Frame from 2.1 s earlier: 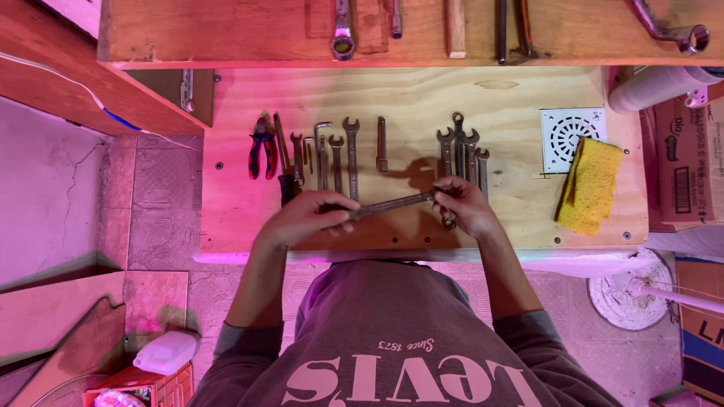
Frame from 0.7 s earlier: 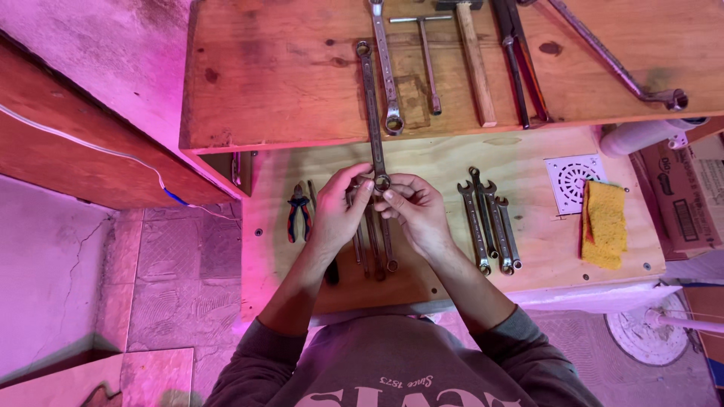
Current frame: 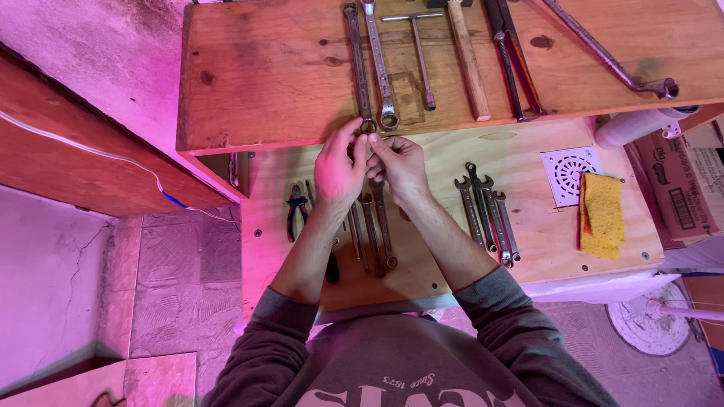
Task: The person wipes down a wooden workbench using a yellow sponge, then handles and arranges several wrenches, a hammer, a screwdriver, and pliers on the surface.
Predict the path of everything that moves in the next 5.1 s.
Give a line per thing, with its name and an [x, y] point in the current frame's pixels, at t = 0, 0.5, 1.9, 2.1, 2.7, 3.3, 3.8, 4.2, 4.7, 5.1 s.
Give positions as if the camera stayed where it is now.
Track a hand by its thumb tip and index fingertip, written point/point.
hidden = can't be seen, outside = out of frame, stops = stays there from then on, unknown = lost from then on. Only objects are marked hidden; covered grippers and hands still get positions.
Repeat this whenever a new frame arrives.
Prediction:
dark double ring wrench: [359, 68] [362, 76] [363, 84] stops
large silver combination wrench: [382, 223] [382, 223] [384, 212] [375, 206] [349, 153] [342, 97] [339, 85] stops
left hand: [363, 137]/[360, 119] [364, 134]/[359, 122] [385, 263]/[382, 254] [384, 264]/[383, 261] [365, 225]/[369, 227] [346, 148]/[355, 162] [341, 127]/[353, 149] [344, 124]/[354, 147] [350, 146]/[360, 163] [405, 237]/[406, 250]
right hand: [373, 133]/[374, 152] [371, 134]/[373, 155] [383, 246]/[385, 242] [378, 242]/[381, 239] [371, 199]/[364, 190] [412, 253]/[410, 257] [415, 257]/[413, 260] [415, 257]/[413, 259] [424, 255]/[423, 255] [469, 237]/[485, 236]

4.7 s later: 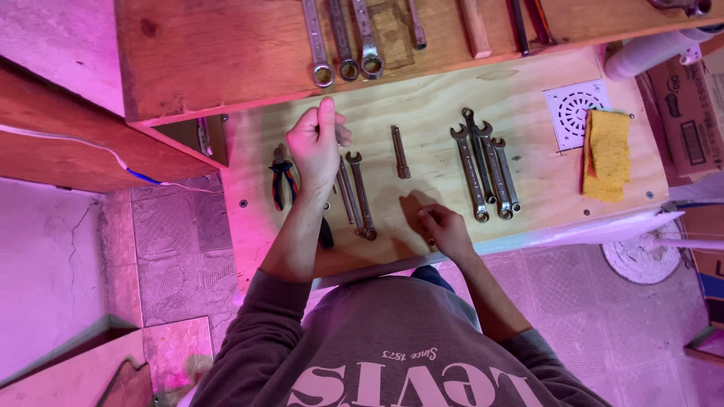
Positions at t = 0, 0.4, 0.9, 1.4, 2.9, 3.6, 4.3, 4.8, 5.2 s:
silver combination wrench: [469, 173] [470, 163] [451, 177] [469, 172] [284, 56] [279, 29] [276, 20] [277, 35] [262, 59]
left hand: [329, 101]/[343, 121] [399, 197]/[401, 211] [452, 237]/[443, 235] [465, 231]/[465, 227] [303, 128]/[314, 133] [294, 94]/[312, 104] [289, 74]/[311, 103] [283, 88]/[300, 97] [262, 142]/[242, 128]
right hand: [420, 213]/[419, 213] [466, 190]/[483, 188] [448, 204]/[447, 203] [467, 204]/[455, 202] [417, 211]/[413, 205] [415, 214]/[412, 210] stops

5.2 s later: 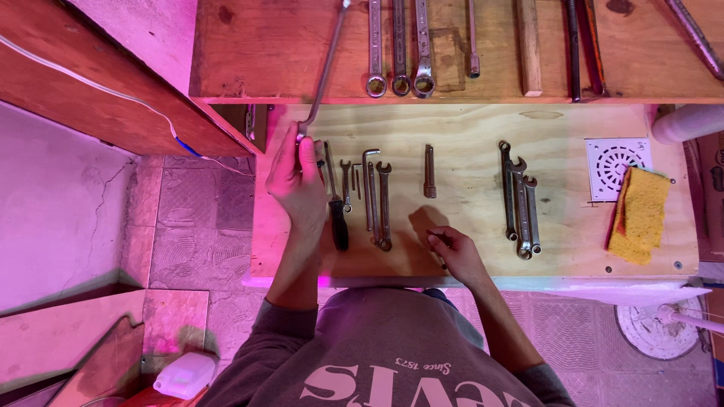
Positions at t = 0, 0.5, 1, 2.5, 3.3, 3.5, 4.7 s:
silver combination wrench: [325, 68] [334, 49] [339, 35] [350, 27] [351, 39] stops
dull steel combination wrench: [385, 206] [385, 206] [385, 206] [385, 206] [385, 206] [385, 200] [328, 89]
left hand: [307, 142]/[291, 126] [343, 115]/[336, 104] [347, 92]/[343, 83] [359, 68]/[350, 52] [359, 68]/[351, 50] [359, 99]/[351, 86] [329, 158]/[337, 159]
right hand: [431, 238]/[428, 234] [429, 239]/[428, 234] [430, 238]/[429, 234] [431, 243]/[428, 235] [388, 234]/[389, 208] [376, 230]/[386, 206] [387, 215]/[387, 209]

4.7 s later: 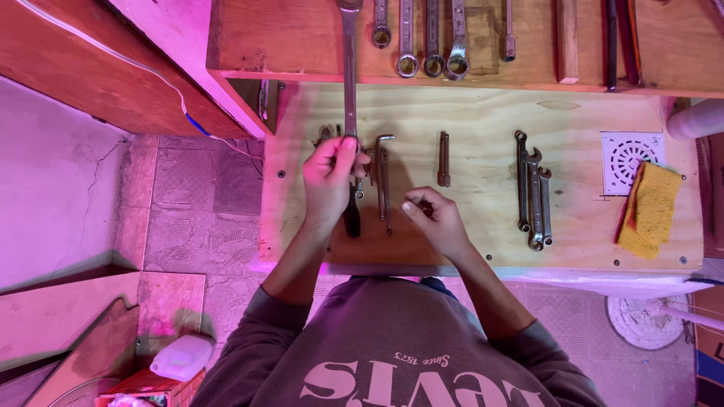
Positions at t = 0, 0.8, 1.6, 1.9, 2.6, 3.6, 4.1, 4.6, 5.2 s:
dull steel combination wrench: [350, 70] [359, 33] [339, 30] [354, 27] [358, 18] [366, 21] stops
L-shaped socket wrench: [443, 158] [443, 158] [443, 158] [443, 158] [443, 158] [448, 163] [596, 171] [719, 53] [685, 47]
left hand: [352, 142]/[359, 143] [372, 89]/[350, 71] [333, 90]/[330, 74] [362, 87]/[355, 72] [371, 66]/[359, 54] [425, 240]/[425, 235] [455, 234]/[458, 219] [461, 231]/[461, 219] [462, 227]/[460, 218]
right hand: [405, 204]/[405, 198] [423, 223]/[422, 221] [425, 227]/[423, 226] [424, 229]/[421, 228] [427, 229]/[425, 229] [444, 176]/[442, 177] [558, 170]/[571, 155] [686, 62]/[714, 40] [676, 50]/[696, 53]

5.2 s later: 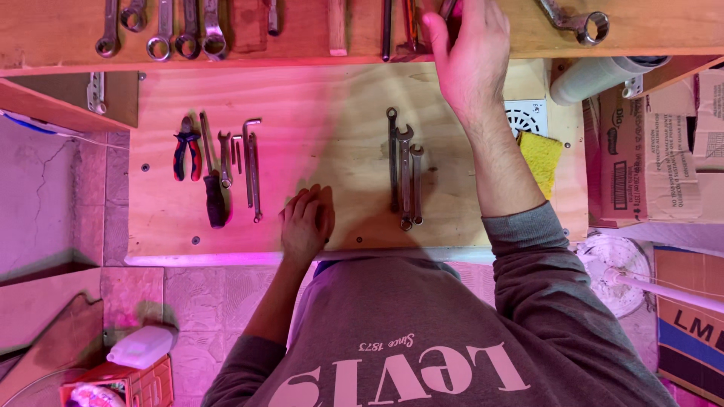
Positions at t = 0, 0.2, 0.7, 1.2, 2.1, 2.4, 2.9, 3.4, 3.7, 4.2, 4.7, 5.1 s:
medium steel combination wrench: [405, 176] [405, 176] [407, 168] [397, 170] [307, 89] [297, 41] [297, 18] [275, 37] [260, 44] [283, 35] [290, 29] [291, 39]
left hand: [324, 213]/[321, 204] [326, 212]/[324, 204] [327, 211]/[322, 204] [348, 212]/[345, 204] [310, 178]/[318, 154] [306, 122]/[312, 104] [304, 79]/[311, 70] [289, 102]/[287, 84] [279, 114]/[260, 85] [306, 101]/[292, 77] [299, 92]/[289, 67] [312, 109]/[295, 83]
right hand: [435, 13]/[452, 15] [433, 39]/[467, 2] [401, 180]/[412, 168] [394, 170]/[397, 172] [305, 90]/[301, 84] [328, 103]/[322, 105] [363, 179]/[359, 184] [366, 190]/[363, 193] [367, 192]/[364, 195] [368, 192]/[366, 195] stops

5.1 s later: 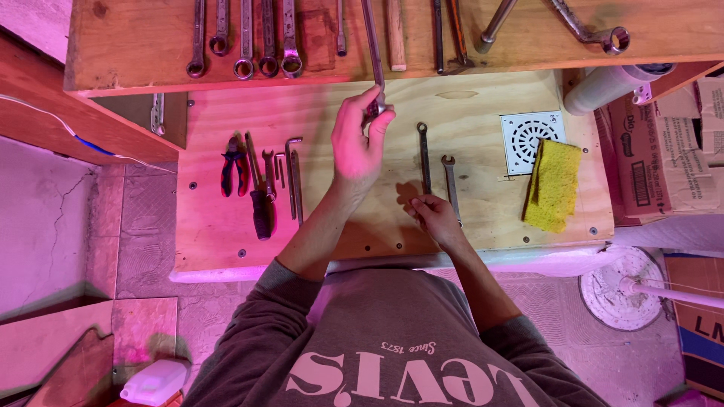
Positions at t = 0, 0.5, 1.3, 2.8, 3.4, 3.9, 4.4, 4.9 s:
medium steel combination wrench: [373, 51] [429, 53] [423, 30] [406, 39] stops
small shiny combination wrench: [451, 189] [451, 189] [451, 189] [400, 176] [329, 122] [305, 42] [302, 27] [310, 55]
left hand: [387, 111]/[374, 89] [429, 114]/[419, 89] [426, 93]/[423, 58] [400, 177]/[401, 168] [330, 112]/[333, 110] [316, 168]/[322, 170] [289, 210]/[293, 214] [300, 209]/[292, 207]
right hand: [411, 201]/[408, 202] [425, 198]/[420, 200] [439, 199]/[434, 209] [401, 202]/[402, 194] [332, 179]/[339, 161] [308, 99]/[317, 80] [307, 72]/[315, 50] [304, 115]/[308, 92]

